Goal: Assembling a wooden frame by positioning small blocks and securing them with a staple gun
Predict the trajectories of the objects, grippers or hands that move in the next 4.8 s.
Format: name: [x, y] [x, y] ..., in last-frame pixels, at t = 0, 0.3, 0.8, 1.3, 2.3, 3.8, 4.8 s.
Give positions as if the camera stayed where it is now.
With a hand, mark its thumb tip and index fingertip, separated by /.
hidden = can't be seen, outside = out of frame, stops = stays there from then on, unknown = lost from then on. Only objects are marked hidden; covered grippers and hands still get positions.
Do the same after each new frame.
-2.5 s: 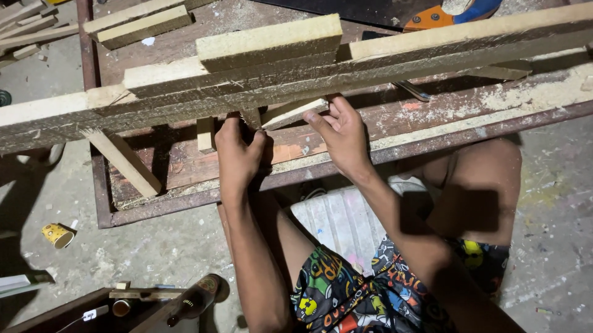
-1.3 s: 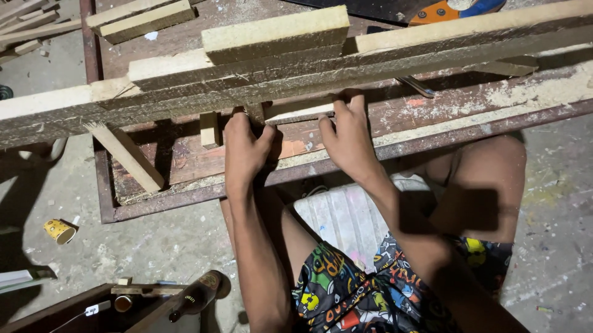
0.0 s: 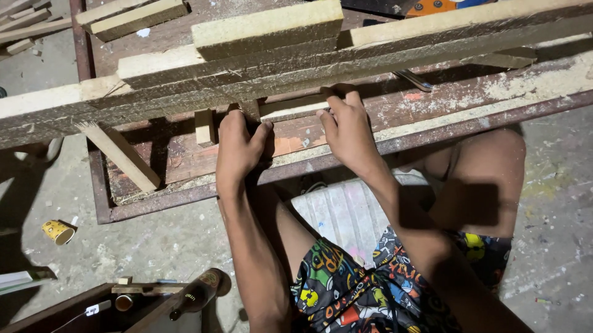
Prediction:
thin wooden strip: [295, 109] [295, 109] [295, 108] [296, 107] [280, 114] hidden [271, 119]
small wooden block: [205, 128] [205, 128] [205, 128] [229, 144] [328, 97] stops
left hand: [268, 125]/[248, 129] [269, 126]/[248, 129] [267, 128]/[248, 126] [237, 159]/[228, 156] [337, 110]/[323, 112] [330, 99]/[319, 104] [327, 100]/[317, 104]
right hand: [323, 116]/[324, 102] [325, 115]/[324, 100] [324, 112]/[324, 110] [329, 116]/[330, 114] stops

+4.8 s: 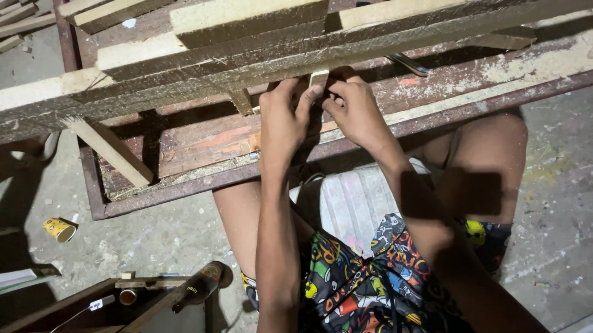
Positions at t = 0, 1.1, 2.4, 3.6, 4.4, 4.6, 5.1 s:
thin wooden strip: [262, 108] [265, 104] [285, 99] stops
left hand: [319, 86]/[309, 92] [321, 75]/[310, 98] [245, 121]/[240, 110] [263, 112]/[240, 119] stops
right hand: [325, 101]/[326, 103] [334, 101]/[336, 105] [323, 97]/[328, 97] [317, 95]/[320, 94] [327, 78]/[325, 73] [326, 80]/[324, 77] [320, 78]/[322, 81]

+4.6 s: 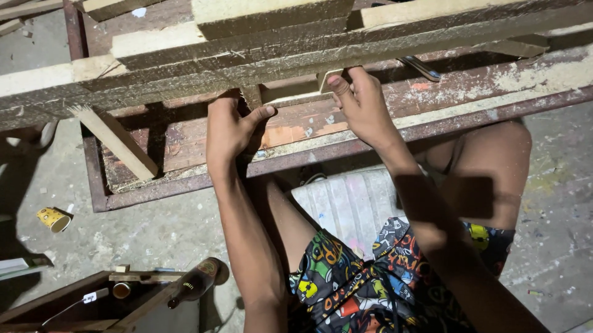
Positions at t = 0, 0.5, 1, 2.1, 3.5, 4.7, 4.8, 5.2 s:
thin wooden strip: [295, 98] [295, 96] [294, 97] [271, 108] stops
metal staple gun: [422, 68] [422, 68] [422, 68] hidden [388, 97] [384, 96] stops
left hand: [274, 110]/[248, 117] [272, 109]/[249, 117] [271, 111]/[246, 119] [272, 113]/[244, 114] [326, 81]/[321, 89] [319, 73]/[304, 110] [323, 71]/[313, 107] [314, 77]/[309, 110]
right hand: [337, 79]/[335, 76] [333, 76]/[334, 80] [328, 95]/[342, 92] [391, 79]/[408, 88] [368, 127]/[388, 86] [365, 128]/[395, 91] [365, 129]/[396, 90] [364, 131]/[405, 96]

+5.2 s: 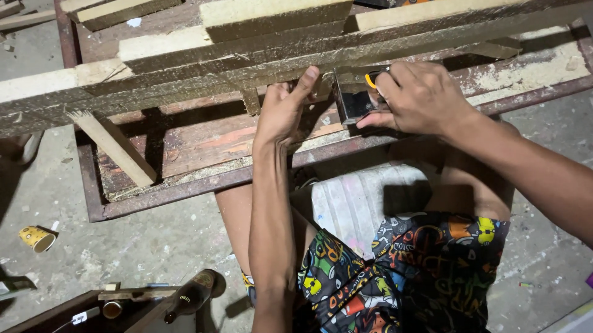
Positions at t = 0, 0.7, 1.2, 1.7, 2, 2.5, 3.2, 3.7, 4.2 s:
metal staple gun: [375, 93] [386, 97] [379, 96] [377, 96] [379, 110] [375, 99] [378, 90] stops
left hand: [313, 75]/[307, 109] [326, 87]/[311, 102] [324, 81]/[310, 100] [325, 81]/[316, 97] [326, 80]/[316, 98] [326, 81]/[315, 100] [326, 81]/[331, 90] stops
right hand: [360, 128]/[397, 94] [375, 130]/[405, 95] [369, 124]/[397, 91] [372, 120]/[388, 88] [385, 137]/[390, 107] [385, 121]/[382, 92] [378, 115]/[390, 86] [386, 107]/[391, 88] [377, 92]/[391, 81]

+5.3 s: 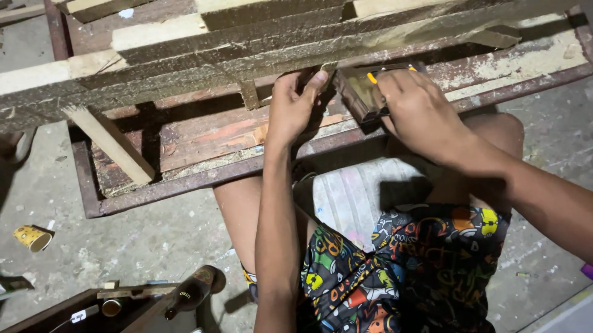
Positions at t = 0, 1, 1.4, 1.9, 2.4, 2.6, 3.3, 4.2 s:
metal staple gun: [376, 93] [368, 81] [369, 83] [377, 84] [379, 86] [379, 83] [379, 81] [390, 96]
right hand: [384, 106]/[383, 91] [376, 101]/[384, 74] [356, 67]/[380, 74] [387, 94]/[391, 81] [393, 102]/[390, 83] [393, 95]/[389, 75] [397, 72]/[387, 71] [401, 82]/[399, 93]

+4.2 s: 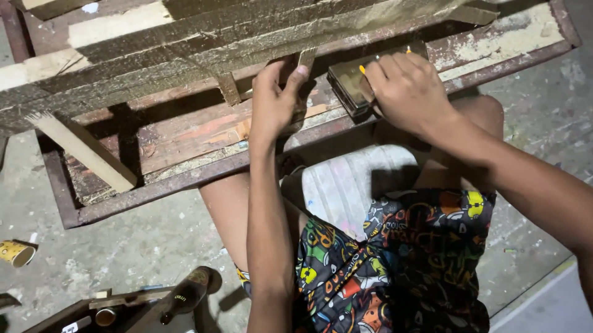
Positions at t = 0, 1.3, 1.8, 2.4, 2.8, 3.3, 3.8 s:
metal staple gun: [371, 82] [353, 80] [353, 79] [349, 81] [351, 80] [388, 85] [457, 177]
left hand: [306, 66]/[306, 71] [298, 69]/[287, 82] [296, 70]/[289, 84] [297, 68]/[287, 88] [296, 68]/[286, 86] [275, 94]/[270, 81] [113, 72]/[111, 59]
right hand: [380, 67]/[380, 79] [356, 83]/[353, 83] [345, 84]/[347, 87] [344, 69]/[349, 73] [344, 68]/[348, 76] [378, 81]/[382, 83] [472, 219]/[470, 164]

